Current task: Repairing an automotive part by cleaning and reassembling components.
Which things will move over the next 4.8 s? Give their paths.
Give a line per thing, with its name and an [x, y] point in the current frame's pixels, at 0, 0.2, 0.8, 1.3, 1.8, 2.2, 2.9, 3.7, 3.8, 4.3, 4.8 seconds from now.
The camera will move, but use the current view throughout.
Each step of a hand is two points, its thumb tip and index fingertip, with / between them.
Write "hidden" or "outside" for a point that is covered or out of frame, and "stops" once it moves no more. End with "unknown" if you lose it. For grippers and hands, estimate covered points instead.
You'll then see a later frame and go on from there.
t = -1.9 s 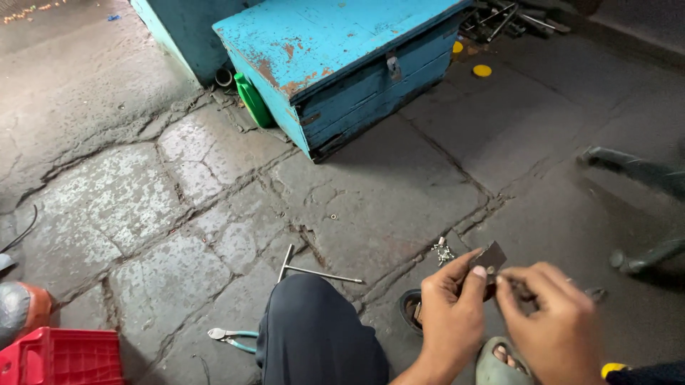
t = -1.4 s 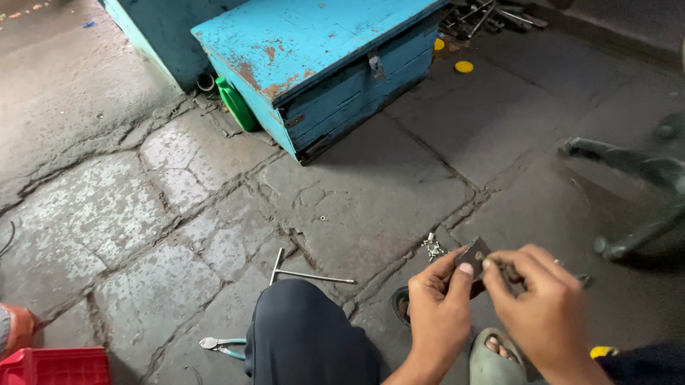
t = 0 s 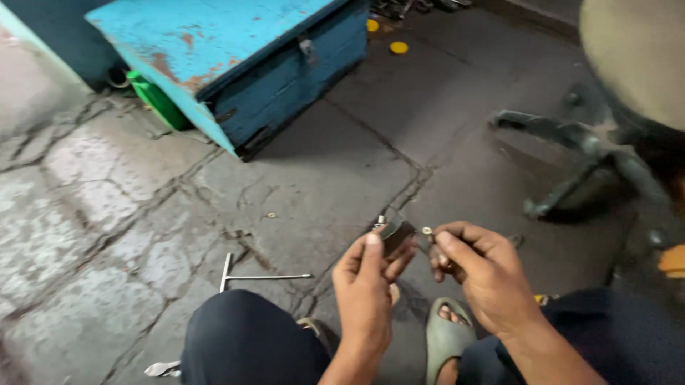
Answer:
folded piece of sandpaper: [397, 236] [394, 237] [400, 251] [399, 259] [403, 257] [398, 259] [396, 257] [399, 267] [396, 259] [405, 268] [395, 258]
short wire with ring terminal: [427, 231] [426, 232] [412, 240] [413, 247] [412, 247] [409, 253] [410, 260] [409, 247] [404, 248] [413, 246] [408, 244]
left hand: [375, 238]/[393, 229] [370, 236]/[392, 235] [395, 251]/[394, 236] [398, 251]/[400, 235] [397, 250]/[399, 235] [398, 252]/[398, 239] [392, 247]/[391, 236] [395, 254]/[394, 243] [395, 252]/[394, 240] [402, 258]/[401, 245] [402, 258]/[395, 236]
right hand: [445, 237]/[434, 240] [444, 235]/[431, 242] [428, 240]/[417, 250] [427, 252]/[424, 245] [424, 248]/[423, 245] [427, 249]/[427, 244] [427, 253]/[420, 245] [428, 245]/[420, 238] [429, 247]/[421, 239] [432, 242]/[426, 236] [425, 242]/[423, 234]

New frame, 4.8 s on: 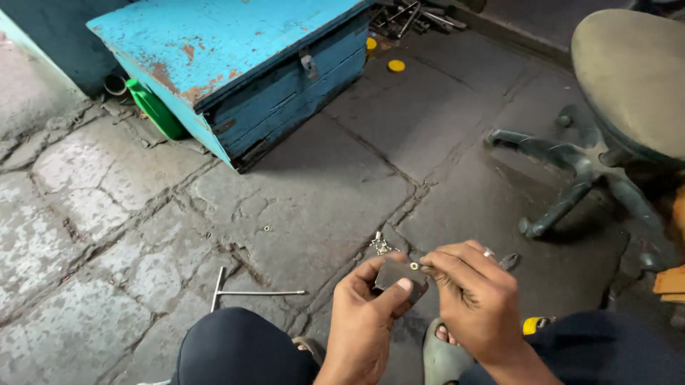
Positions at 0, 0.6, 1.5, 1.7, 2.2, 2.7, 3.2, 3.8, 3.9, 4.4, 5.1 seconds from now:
folded piece of sandpaper: [400, 280] [398, 278] [394, 276] [386, 277] [390, 281] [385, 277] [386, 279] [386, 278] [386, 276] [385, 277] [389, 281]
short wire with ring terminal: [414, 266] [416, 270] [416, 280] [411, 282] [408, 270] [406, 268] [406, 270] [406, 273] [410, 280] [408, 274] [411, 280]
left hand: [408, 280]/[401, 257] [404, 279]/[404, 262] [398, 275]/[397, 262] [395, 273]/[395, 262] [399, 280]/[399, 268] [394, 275]/[392, 263] [395, 276]/[394, 263] stops
right hand: [432, 265]/[431, 257] [430, 267]/[428, 259] [432, 277]/[427, 268] [431, 280]/[425, 269] [428, 272]/[423, 263] [425, 269]/[420, 261] [425, 271]/[419, 262] [430, 274]/[423, 262] stops

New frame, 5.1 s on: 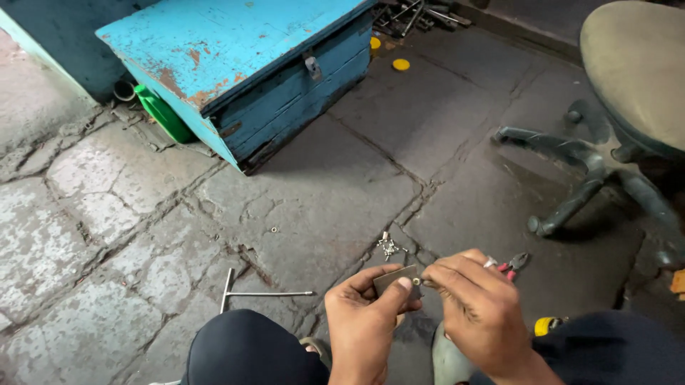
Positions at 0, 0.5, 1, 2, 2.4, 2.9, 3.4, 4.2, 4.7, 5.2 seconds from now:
folded piece of sandpaper: [395, 282] [394, 282] [398, 285] [400, 287] [395, 287] [386, 268] [415, 256] [403, 282] stops
short wire with ring terminal: [417, 281] [415, 273] [416, 271] [458, 252] [445, 254] [453, 253] hidden hidden hidden hidden
round black horn housing: [394, 314] [394, 314] [394, 314] [394, 314] [394, 314] [394, 314] [394, 314] [394, 314] [375, 302] [373, 306]
left hand: [405, 281]/[403, 268] [405, 281]/[404, 268] [406, 280]/[404, 268] [409, 284]/[408, 270] [405, 285]/[402, 270] [387, 261]/[384, 249] [398, 275]/[390, 245] [362, 313]/[350, 318] [365, 319]/[360, 313] [364, 321]/[360, 318]
right hand: [437, 276]/[430, 266] [438, 276]/[430, 266] [435, 273]/[430, 262] [471, 255]/[458, 253] [464, 257]/[448, 260] [461, 257]/[451, 251] [426, 250]/[435, 260] [423, 289]/[428, 300] [409, 293]/[411, 309] [409, 293]/[414, 303]

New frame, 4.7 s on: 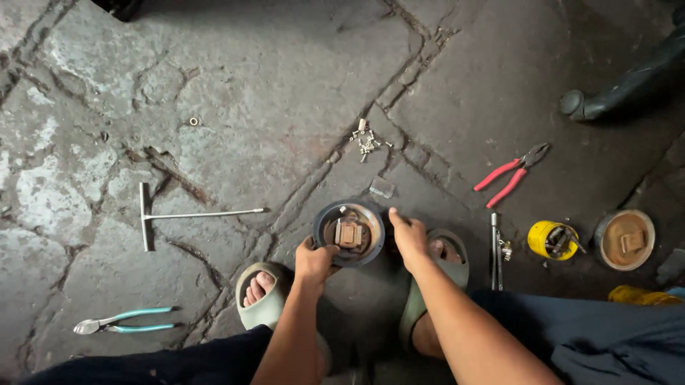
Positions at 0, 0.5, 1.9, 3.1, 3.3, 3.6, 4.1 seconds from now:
folded piece of sandpaper: [381, 188] [381, 188] [597, 187] outside outside outside outside
round black horn housing: [349, 233] [347, 236] [441, 367] outside outside outside outside
left hand: [336, 247]/[330, 235] [335, 247]/[330, 238] outside/[349, 336] outside outside outside outside
right hand: [393, 209]/[392, 224] [392, 210]/[396, 219] outside/[683, 281] outside outside outside outside

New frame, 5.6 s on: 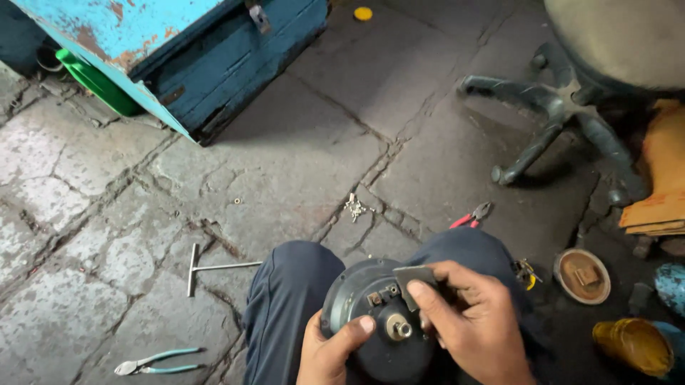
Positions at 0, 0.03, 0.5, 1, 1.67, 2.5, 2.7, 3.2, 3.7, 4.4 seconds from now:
folded piece of sandpaper: [414, 284] [413, 285] [402, 269] [416, 274] [415, 266] [411, 261] [407, 271] [409, 271] [405, 264] [411, 276]
round black horn housing: [377, 319] [377, 318] [376, 295] [391, 308] [393, 308] [388, 311] [380, 312] [380, 314] [378, 310] [382, 305]
left hand: [365, 322]/[375, 296] [366, 322]/[374, 296] [364, 303]/[369, 278] [378, 304]/[383, 279] [381, 308]/[385, 280] [375, 304]/[382, 279] [368, 301]/[374, 278] [369, 305]/[377, 283] [373, 313]/[376, 289] [375, 311]/[375, 287]
right hand: [417, 288]/[410, 282] [414, 289]/[409, 284] [395, 271]/[410, 280] [407, 271]/[426, 285] [408, 274]/[429, 285] [403, 266]/[419, 279] [398, 268]/[413, 280] [400, 269]/[415, 282] [401, 273]/[413, 283] [401, 277]/[423, 284]

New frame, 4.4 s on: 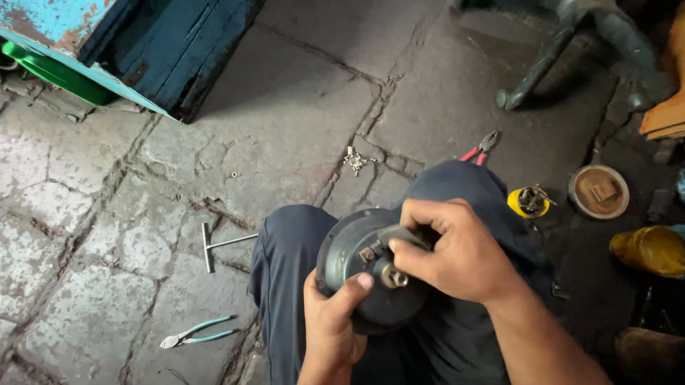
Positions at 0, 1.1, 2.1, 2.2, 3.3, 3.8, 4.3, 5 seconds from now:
folded piece of sandpaper: [398, 238] [408, 220] [442, 221] [440, 232] [426, 245] [406, 250] [414, 252] [415, 258]
round black horn housing: [372, 271] [380, 263] [370, 273] [371, 273] [369, 276] [365, 274] [358, 275] [360, 277]
right hand: [388, 240]/[412, 245] [407, 224]/[407, 225] [426, 240]/[422, 206] [421, 243]/[416, 216] [410, 271]/[430, 255] [404, 265]/[404, 238] [410, 259]/[401, 232] [401, 258]/[397, 255]

